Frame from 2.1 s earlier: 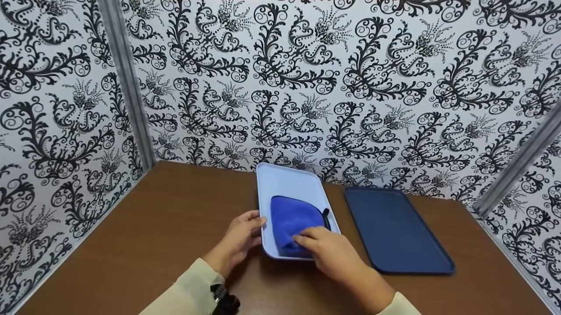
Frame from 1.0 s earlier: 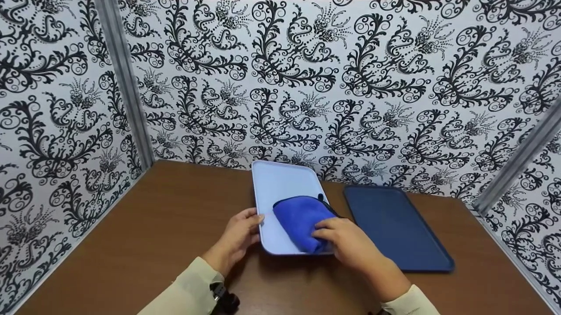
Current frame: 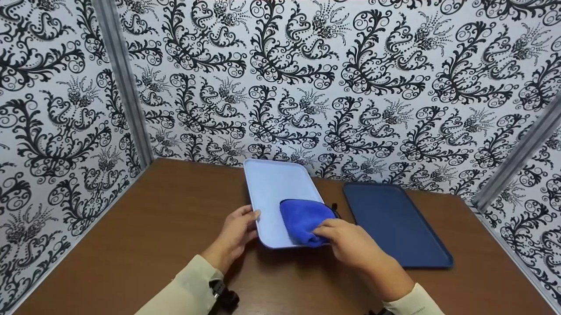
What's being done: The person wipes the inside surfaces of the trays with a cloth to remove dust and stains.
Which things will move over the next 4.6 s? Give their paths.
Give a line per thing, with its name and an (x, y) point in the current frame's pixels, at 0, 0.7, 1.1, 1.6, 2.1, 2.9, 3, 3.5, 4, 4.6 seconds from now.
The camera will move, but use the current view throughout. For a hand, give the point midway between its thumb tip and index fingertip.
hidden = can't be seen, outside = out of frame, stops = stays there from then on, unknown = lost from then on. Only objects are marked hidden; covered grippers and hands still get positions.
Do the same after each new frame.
light blue tray: (286, 201) (283, 201) (286, 203) (273, 199) (263, 200) (258, 204) stops
bright blue cloth: (308, 220) (302, 223) (312, 229) (333, 221) (337, 219) (336, 226) (337, 226) (360, 214) (382, 203) (402, 201)
left hand: (262, 212) (259, 211) (259, 211) (243, 204) (233, 203) (223, 215) (222, 216) (220, 214) (276, 201) (333, 210)
right hand: (321, 237) (320, 236) (334, 222) (353, 209) (358, 207) (351, 212) (354, 211) (377, 202) (405, 192) (431, 192)

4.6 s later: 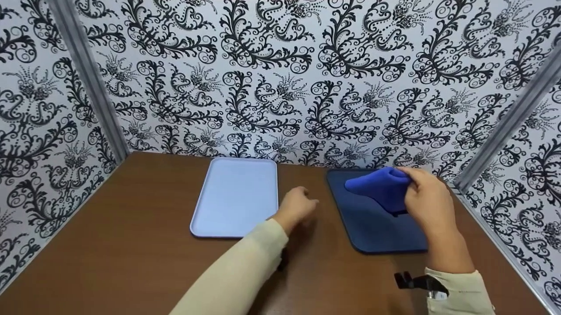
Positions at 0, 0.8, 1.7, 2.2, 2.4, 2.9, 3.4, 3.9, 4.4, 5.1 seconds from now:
dark navy tray: (376, 209) (376, 209) (376, 209) (374, 209) (374, 208) (375, 208) (369, 208) (351, 202) (322, 197) (311, 195)
bright blue cloth: (382, 187) (383, 187) (383, 188) (383, 187) (383, 187) (383, 188) (385, 186) (367, 185) (319, 200) (307, 206)
left hand: (315, 199) (346, 220) (345, 224) (343, 222) (342, 219) (348, 219) (338, 214) (316, 210) (293, 208) (282, 208)
right hand: (410, 177) (410, 176) (411, 177) (410, 177) (410, 178) (411, 177) (414, 176) (393, 177) (336, 200) (305, 226)

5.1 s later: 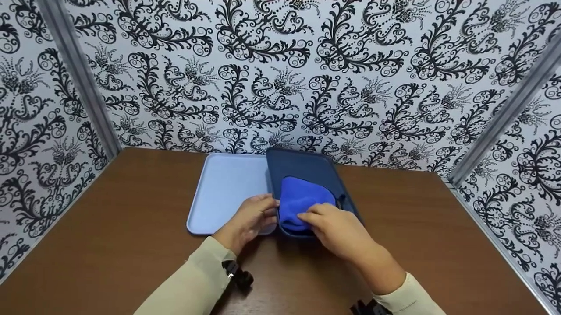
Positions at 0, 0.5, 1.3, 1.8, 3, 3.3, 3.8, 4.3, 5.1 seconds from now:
bright blue cloth: (306, 202) (304, 202) (319, 190) (320, 189) (309, 197) (305, 200) (301, 203) (305, 205) (325, 199)
right hand: (304, 222) (311, 220) (327, 208) (335, 205) (315, 217) (309, 220) (308, 225) (320, 223) (338, 219)

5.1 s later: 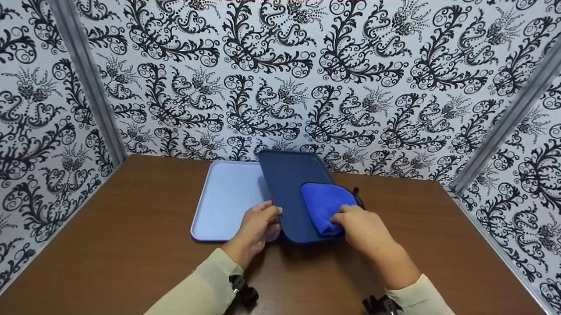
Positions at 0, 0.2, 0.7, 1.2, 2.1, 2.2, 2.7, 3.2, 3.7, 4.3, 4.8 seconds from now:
dark navy tray: (304, 194) (303, 194) (305, 196) (306, 197) (308, 198) (309, 198) (312, 199) stops
bright blue cloth: (328, 206) (332, 206) (326, 208) (313, 207) (309, 203) (312, 201) (321, 195) (321, 190) (312, 191) (302, 190) (300, 190)
left hand: (280, 208) (279, 208) (281, 209) (281, 209) (286, 210) (287, 211) stops
right hand: (340, 226) (340, 226) (327, 227) (315, 226) (320, 221) (322, 219) (330, 214) (327, 207) (311, 208) (303, 209) (313, 209)

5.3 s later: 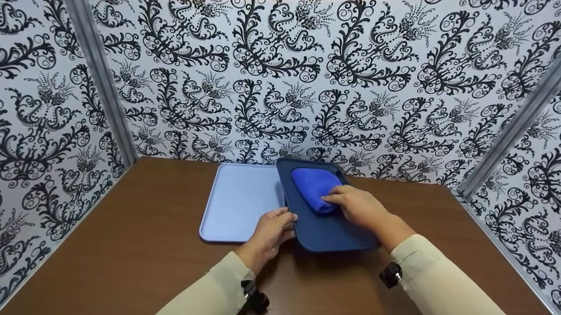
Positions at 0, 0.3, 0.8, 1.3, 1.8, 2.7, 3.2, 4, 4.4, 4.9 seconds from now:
bright blue cloth: (316, 187) (321, 184) (325, 181) (315, 180) (306, 177) (317, 181) (332, 177) (322, 173) (312, 169) (306, 167)
right hand: (330, 202) (332, 199) (328, 198) (317, 197) (308, 193) (331, 196) (343, 193) (326, 188) (315, 184) (310, 183)

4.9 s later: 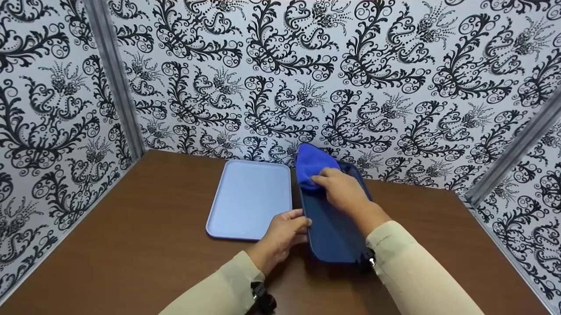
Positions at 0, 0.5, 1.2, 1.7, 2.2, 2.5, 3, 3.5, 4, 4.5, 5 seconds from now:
bright blue cloth: (316, 166) (324, 171) (338, 172) (334, 169) (321, 167) (318, 170) (325, 177) (337, 179) (334, 182) (325, 187) (324, 194)
right hand: (319, 183) (334, 187) (348, 187) (337, 184) (322, 182) (321, 188) (337, 192) (348, 194) (341, 198) (333, 204) (336, 212)

